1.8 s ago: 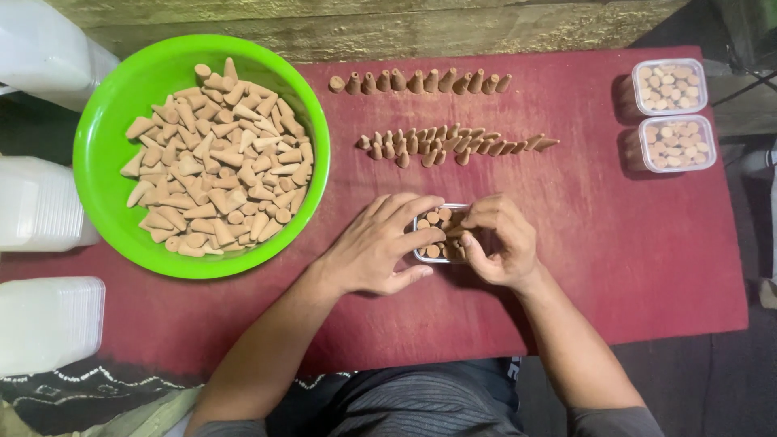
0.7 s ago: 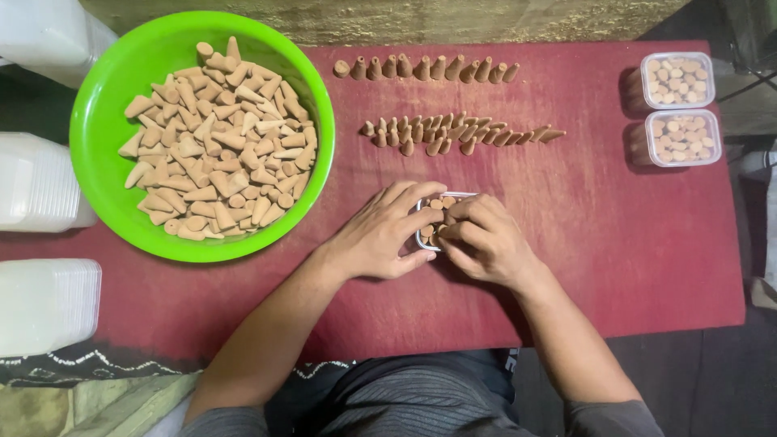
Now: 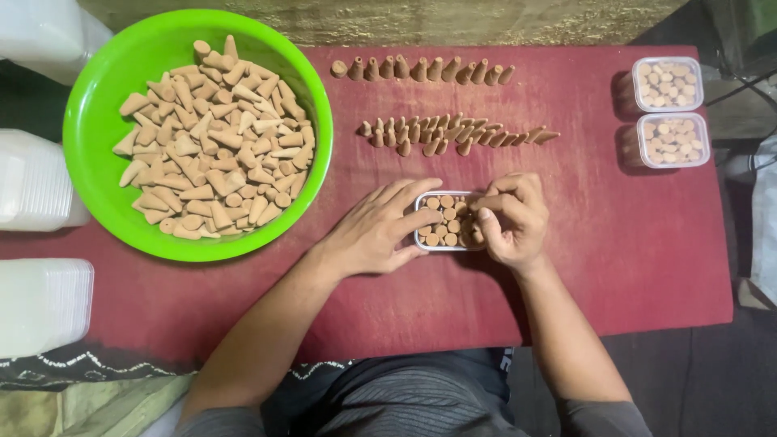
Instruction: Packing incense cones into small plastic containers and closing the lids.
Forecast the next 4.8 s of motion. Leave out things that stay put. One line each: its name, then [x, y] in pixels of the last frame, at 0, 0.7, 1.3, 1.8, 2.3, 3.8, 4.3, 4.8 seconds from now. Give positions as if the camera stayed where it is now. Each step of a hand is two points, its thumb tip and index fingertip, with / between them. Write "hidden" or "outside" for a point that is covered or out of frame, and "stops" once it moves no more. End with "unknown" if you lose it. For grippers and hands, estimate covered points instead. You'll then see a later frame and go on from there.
small clear plastic container of incense cones: [449, 221] [447, 216] [453, 219] [443, 217] [396, 225] stops
left hand: [422, 251]/[441, 217] [423, 243]/[450, 218] [435, 246]/[462, 240] [430, 252]/[450, 192] [371, 271]/[361, 196] [317, 281]/[315, 256] [394, 259]/[385, 191] [388, 254]/[385, 191]
right hand: [482, 210]/[474, 208] [464, 226]/[457, 178] [460, 224]/[453, 166] [464, 217]/[455, 172] [443, 223]/[437, 209] [430, 207]/[428, 202] [409, 217]/[415, 208] [405, 203]/[402, 178]

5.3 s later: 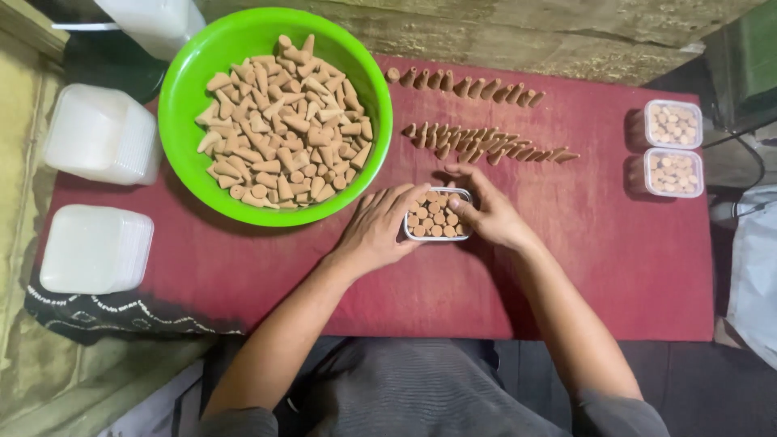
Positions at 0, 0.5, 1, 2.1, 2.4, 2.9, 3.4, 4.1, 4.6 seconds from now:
left hand: [420, 242]/[427, 185] [306, 212]/[311, 217] [315, 139]/[327, 111] [429, 204]/[427, 201] [433, 207]/[428, 208] [433, 204]/[426, 207] [429, 210]/[432, 204] [429, 244]/[430, 205] [425, 242]/[425, 187]
right hand: [449, 201]/[448, 166] [469, 202]/[464, 182] [472, 200]/[462, 195] [470, 198]/[461, 195] [470, 199]/[462, 194] [458, 217]/[443, 206] [457, 213]/[445, 208] [435, 246]/[438, 201] [449, 238]/[451, 201]

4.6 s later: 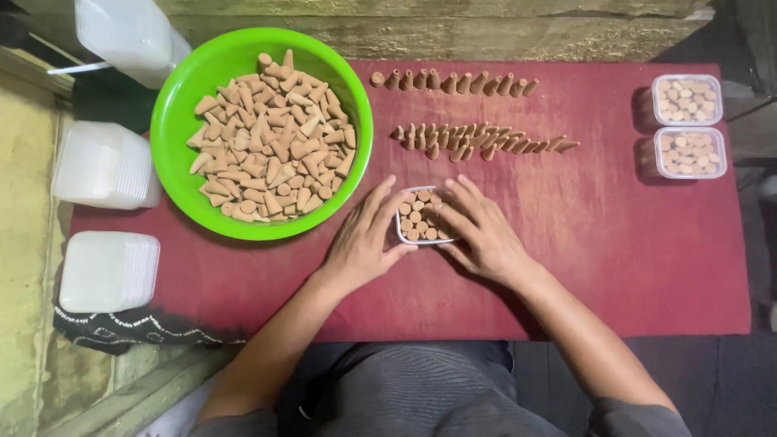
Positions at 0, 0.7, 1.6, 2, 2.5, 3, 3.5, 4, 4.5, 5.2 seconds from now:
small clear plastic container of incense cones: [430, 215] [442, 226] [441, 223] [440, 225] [441, 189] [437, 186] [437, 201] [435, 195] [441, 180] [435, 186]
left hand: [414, 245]/[406, 191] [428, 253]/[419, 189] [396, 213]/[417, 207] [406, 230]/[412, 206] [427, 203]/[432, 165] [434, 204]/[423, 157] [431, 221]/[436, 160] [427, 199]/[426, 164] [428, 202]/[436, 186] [411, 211]/[408, 131]
right hand: [438, 239]/[434, 202] [447, 264]/[450, 201] [467, 209]/[446, 203] [462, 227]/[453, 209] [445, 219]/[452, 179] [441, 215]/[443, 190] [447, 222]/[452, 182] [444, 204]/[444, 174] [448, 211]/[456, 176] [453, 222]/[450, 209]

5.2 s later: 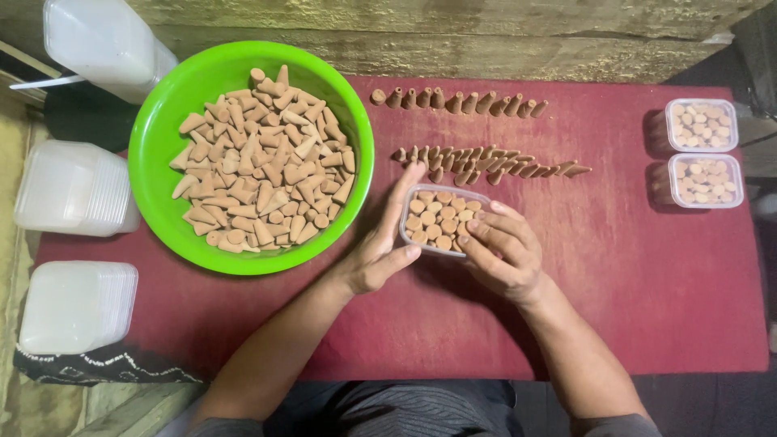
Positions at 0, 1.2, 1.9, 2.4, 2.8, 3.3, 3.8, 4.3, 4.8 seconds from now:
small clear plastic container of incense cones: [444, 221] [438, 227] [438, 239] [445, 234] [444, 232] [432, 234] [446, 218] [438, 218] [441, 210]
left hand: [419, 252]/[416, 163] [434, 226]/[430, 182] [437, 225]/[429, 206] [429, 218]/[431, 191] [430, 217]/[432, 195] [428, 216]/[426, 198] [430, 223]/[429, 184] [415, 212]/[428, 178] [424, 228]/[422, 171]
right hand: [461, 258]/[459, 243] [454, 225]/[449, 183] [454, 214]/[440, 200] [457, 215]/[451, 192] [446, 217]/[447, 196] [461, 213]/[442, 191] [467, 208]/[464, 180] [457, 223]/[460, 181] [450, 235]/[457, 174]

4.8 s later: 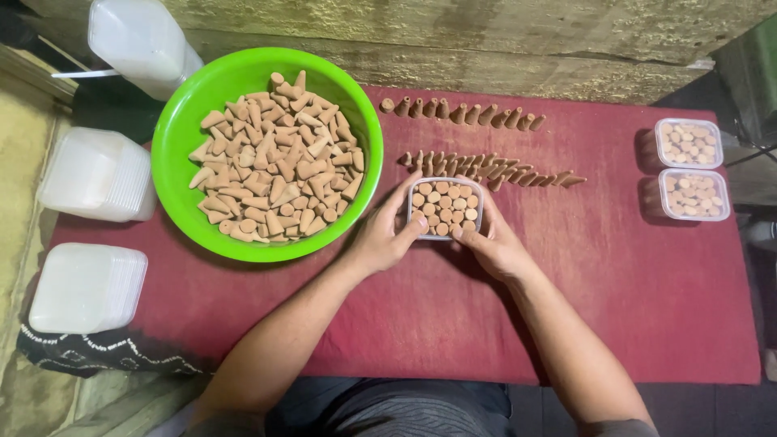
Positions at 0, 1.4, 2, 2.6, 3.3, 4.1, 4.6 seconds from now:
small clear plastic container of incense cones: [444, 209] [451, 226] [450, 230] [448, 230] [452, 232] [448, 221] [440, 228]
left hand: [428, 224]/[427, 171] [432, 222]/[436, 185] [433, 221]/[436, 194] [430, 219]/[436, 200] [399, 220]/[443, 185] [434, 243]/[429, 206] [422, 269]/[433, 229]
right hand: [452, 232]/[460, 176] [447, 230]/[462, 179] [448, 227]/[459, 197] [458, 213]/[450, 188] [458, 259]/[474, 219] [461, 243]/[472, 206] [449, 256]/[454, 236]

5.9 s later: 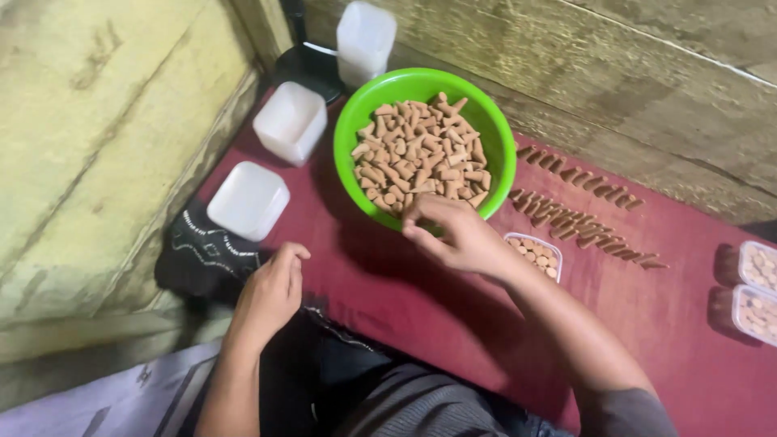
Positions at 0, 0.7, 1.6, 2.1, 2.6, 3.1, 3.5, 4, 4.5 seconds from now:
clear plastic lid: [245, 200] [245, 200] [266, 198] [267, 193] [384, 191] [550, 237] [617, 198] hidden hidden
left hand: [297, 264]/[307, 257] [285, 228]/[216, 181] [285, 219]/[231, 183] [285, 221]/[234, 186] [281, 248]/[292, 259] [542, 248]/[553, 192] [646, 164]/[656, 135] [636, 191]/[650, 160] [623, 229]/[633, 200]
right hand: [400, 228]/[408, 232] [300, 203]/[241, 185] [296, 208]/[236, 175] [295, 208]/[245, 166] [393, 227]/[373, 141] [555, 279]/[617, 217] [581, 267]/[619, 222] [625, 300]/[637, 207] [663, 238]/[672, 171]

